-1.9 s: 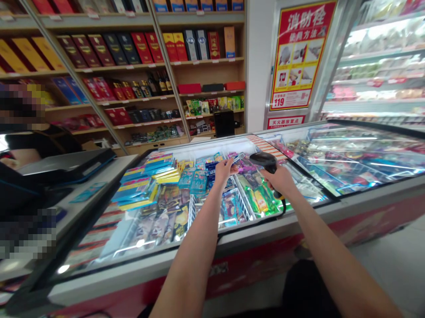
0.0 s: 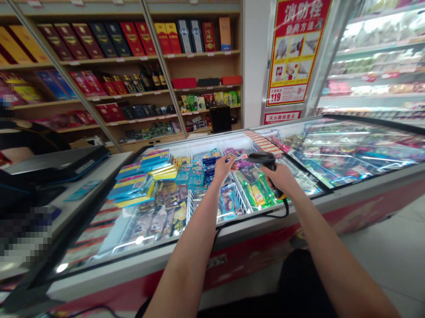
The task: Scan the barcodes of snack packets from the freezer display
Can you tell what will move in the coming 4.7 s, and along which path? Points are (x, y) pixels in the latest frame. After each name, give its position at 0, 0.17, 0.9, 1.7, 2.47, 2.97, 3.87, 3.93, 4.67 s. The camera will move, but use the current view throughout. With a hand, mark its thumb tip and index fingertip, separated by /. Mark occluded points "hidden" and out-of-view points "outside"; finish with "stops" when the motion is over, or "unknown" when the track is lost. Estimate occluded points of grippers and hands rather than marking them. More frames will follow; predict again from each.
black and yellow barcode scanner: (268, 163) (268, 163) (269, 164) (279, 164) (301, 166) (289, 166) (245, 167) stops
blue Halls candy pack: (237, 158) (238, 158) (237, 159) (241, 160) (257, 168) hidden hidden hidden hidden
left hand: (236, 157)/(236, 160) (236, 157)/(236, 161) (238, 158)/(235, 161) (242, 158)/(241, 161) (261, 168)/(257, 168) (244, 164)/(242, 160) (212, 165)/(212, 163) (213, 164)/(212, 163) (213, 164)/(215, 164)
right hand: (260, 168)/(267, 175) (261, 168)/(267, 175) (261, 170)/(268, 175) (271, 168)/(278, 176) (292, 169)/(297, 175) (280, 170)/(285, 176) (239, 171)/(245, 179) (239, 171)/(245, 178) (239, 173)/(246, 183)

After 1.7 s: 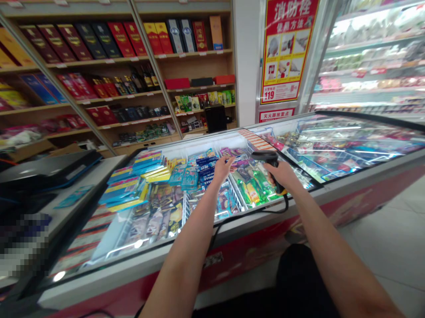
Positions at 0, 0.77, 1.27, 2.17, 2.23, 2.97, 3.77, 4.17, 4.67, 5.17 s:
black and yellow barcode scanner: (270, 162) (292, 163) (280, 164) (237, 166) (236, 166) (237, 167) (238, 167) (238, 168) (245, 166) (245, 167)
blue Halls candy pack: (234, 159) (253, 166) hidden hidden hidden hidden hidden hidden hidden hidden
left hand: (235, 158)/(234, 160) (254, 166)/(250, 166) (237, 164)/(235, 159) (205, 165)/(205, 163) (206, 165)/(206, 163) (207, 165)/(209, 164) (207, 165)/(209, 164) (208, 165)/(209, 164) (211, 164)/(212, 162) (213, 163)/(214, 162)
right hand: (263, 166)/(269, 173) (283, 166)/(289, 172) (271, 168)/(277, 174) (231, 170)/(237, 178) (231, 170)/(237, 177) (231, 172)/(238, 182) (232, 173)/(240, 182) (233, 173)/(240, 181) (239, 173)/(247, 180) (239, 173)/(247, 180)

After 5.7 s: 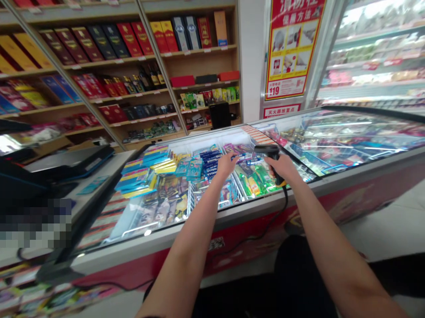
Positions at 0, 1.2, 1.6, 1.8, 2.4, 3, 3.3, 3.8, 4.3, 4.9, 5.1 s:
black and yellow barcode scanner: (272, 155) (277, 157) (251, 160) (241, 162) (235, 162) stops
blue Halls candy pack: (239, 157) (254, 158) hidden hidden hidden hidden hidden hidden hidden hidden hidden
left hand: (238, 157)/(239, 156) (250, 159)/(248, 156) (214, 160)/(214, 158) (209, 164)/(206, 162) (207, 167)/(208, 164) (209, 167)/(209, 164) (210, 167)/(212, 162) (208, 162)/(209, 160) stops
right hand: (263, 159)/(269, 165) (269, 162)/(274, 166) (244, 166)/(249, 170) (234, 168)/(240, 173) (228, 168)/(235, 173) (231, 168)/(237, 174) (231, 168)/(237, 173) (230, 169)/(236, 175) stops

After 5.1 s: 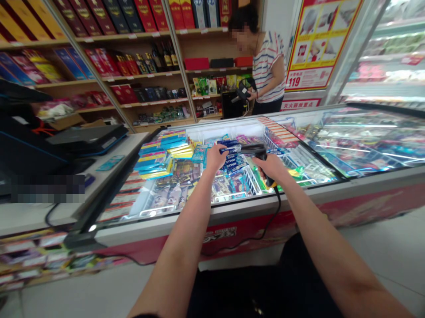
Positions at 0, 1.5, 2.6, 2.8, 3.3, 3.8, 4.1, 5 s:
black and yellow barcode scanner: (259, 154) (313, 153) (259, 155) (259, 155) stops
blue Halls candy pack: (230, 150) (278, 155) hidden hidden hidden hidden hidden hidden
left hand: (227, 151)/(227, 148) (275, 157)/(275, 157) (226, 152)/(224, 148) (227, 151)/(224, 147) (229, 154)/(226, 150) stops
right hand: (253, 160)/(259, 169) (301, 158)/(305, 163) (251, 161)/(258, 167) (252, 160)/(259, 166) stops

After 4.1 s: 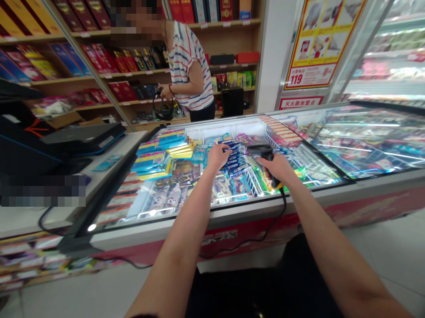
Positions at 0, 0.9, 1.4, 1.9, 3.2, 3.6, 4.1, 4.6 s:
black and yellow barcode scanner: (266, 155) (266, 155) (286, 155) (322, 155) (270, 151) (258, 150) (263, 151) (268, 153)
blue Halls candy pack: (232, 148) (232, 149) (246, 149) (281, 156) hidden hidden hidden hidden
left hand: (230, 150)/(230, 149) (230, 151)/(229, 149) (245, 150)/(244, 148) (281, 158)/(280, 156) (228, 150)/(226, 148) (230, 153)/(226, 152) (232, 150)/(232, 147) (234, 151)/(234, 148)
right hand: (257, 160)/(263, 166) (257, 161)/(264, 168) (277, 160)/(284, 168) (309, 160)/(314, 165) (261, 157)/(268, 162) (251, 157)/(258, 166) (255, 157)/(263, 165) (258, 159)/(266, 164)

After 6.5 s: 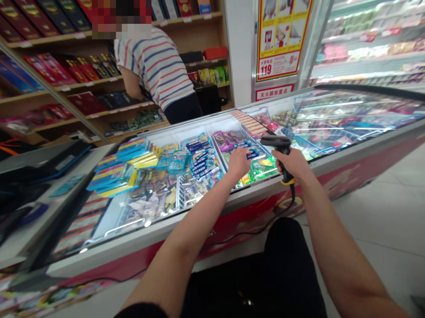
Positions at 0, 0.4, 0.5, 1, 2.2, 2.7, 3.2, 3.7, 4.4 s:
black and yellow barcode scanner: (282, 148) (277, 149) (275, 149) (245, 148) (227, 153) (229, 155) (232, 155) (266, 149) (284, 149)
blue Halls candy pack: hidden hidden hidden hidden (206, 154) (207, 154) (210, 154) (234, 152) (255, 158)
left hand: (250, 159)/(251, 154) (248, 159)/(249, 156) (248, 159)/(248, 156) (209, 153)/(211, 151) (200, 152)/(202, 154) (200, 154)/(202, 154) (203, 153)/(205, 153) (231, 152)/(232, 152) (254, 162)/(251, 158)
right hand: (269, 153)/(276, 156) (266, 155)/(273, 159) (265, 155)/(271, 159) (237, 156)/(243, 160) (220, 161)/(227, 164) (223, 162)/(229, 167) (226, 162)/(233, 168) (256, 156)/(263, 160) (272, 155)/(279, 159)

